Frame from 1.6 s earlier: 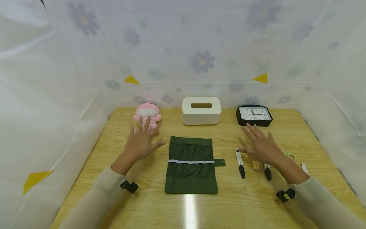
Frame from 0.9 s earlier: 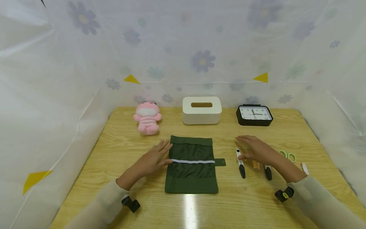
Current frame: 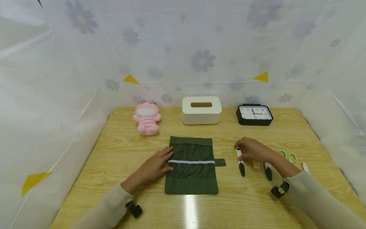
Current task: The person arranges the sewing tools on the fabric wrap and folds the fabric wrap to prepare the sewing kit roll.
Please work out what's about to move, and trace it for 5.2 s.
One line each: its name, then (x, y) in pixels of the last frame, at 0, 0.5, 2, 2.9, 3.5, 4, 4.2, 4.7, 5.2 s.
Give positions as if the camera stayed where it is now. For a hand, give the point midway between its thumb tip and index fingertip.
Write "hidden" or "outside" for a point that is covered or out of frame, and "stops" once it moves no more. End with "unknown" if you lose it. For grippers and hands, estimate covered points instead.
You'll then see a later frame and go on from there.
white and black thread snips: (240, 162) (238, 157) (185, 142) (174, 150) (173, 159) (173, 163) stops
right hand: (237, 153) (236, 148) (187, 133) (175, 141) (173, 149) (174, 153) (174, 153) (174, 153) (181, 152)

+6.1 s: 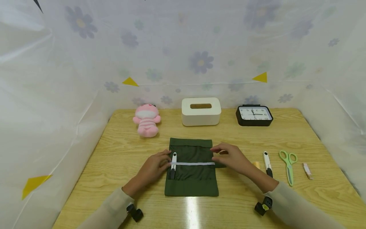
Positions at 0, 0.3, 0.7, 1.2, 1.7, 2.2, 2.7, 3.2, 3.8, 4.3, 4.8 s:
yellow thread spool: (256, 165) (256, 165) (256, 165) (256, 165) (256, 165) (249, 163) (236, 158) (219, 156) (190, 152) (183, 157) (183, 157)
right hand: (213, 154) (224, 157) (248, 160) (256, 165) (256, 166) (248, 163) (235, 161) (218, 154) (190, 150) (183, 155) (183, 156)

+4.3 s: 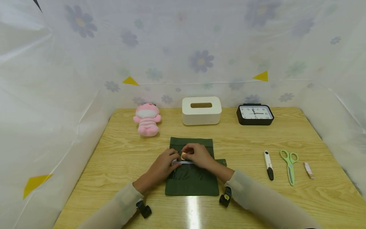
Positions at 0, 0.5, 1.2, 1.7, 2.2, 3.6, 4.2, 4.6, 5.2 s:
right hand: (183, 154) (183, 155) (183, 157) (184, 158) (184, 160) (194, 156) (221, 153) (241, 150) (265, 151)

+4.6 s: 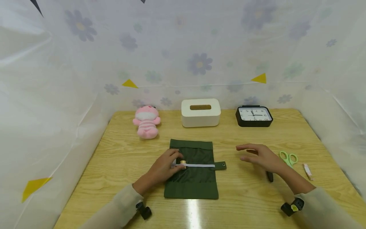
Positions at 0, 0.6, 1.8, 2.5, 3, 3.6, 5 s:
white and black thread snips: (269, 169) (269, 169) (267, 161) (255, 158) (237, 155) (208, 148) (192, 159)
right hand: (240, 152) (264, 153) (262, 153) (252, 147) (234, 143) (208, 138) (192, 149)

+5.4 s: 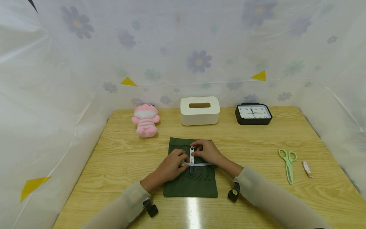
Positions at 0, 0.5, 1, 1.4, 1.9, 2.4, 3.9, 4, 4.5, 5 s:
white and black thread snips: (192, 160) (192, 163) (191, 165) stops
right hand: (192, 150) (192, 152) (192, 155) (191, 156) (191, 156) (192, 154) (232, 148) (237, 147) (267, 143) (281, 146)

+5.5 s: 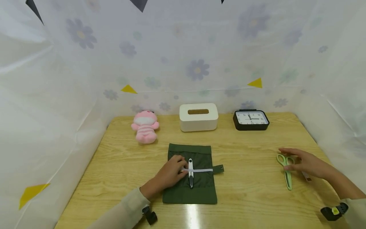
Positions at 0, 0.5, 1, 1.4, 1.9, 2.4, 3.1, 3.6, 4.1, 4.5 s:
light green scissors: (287, 167) (287, 168) (286, 168) (282, 165) (271, 162) (244, 152) (209, 147) (203, 151) (201, 157) (198, 163)
left hand: (190, 171) (190, 171) (190, 171) (190, 171) (190, 171) (194, 168) (199, 172) stops
right hand: (284, 158) (282, 161) (282, 160) (279, 157) (268, 151) (241, 141) (210, 137) (203, 140) (199, 147) (197, 153)

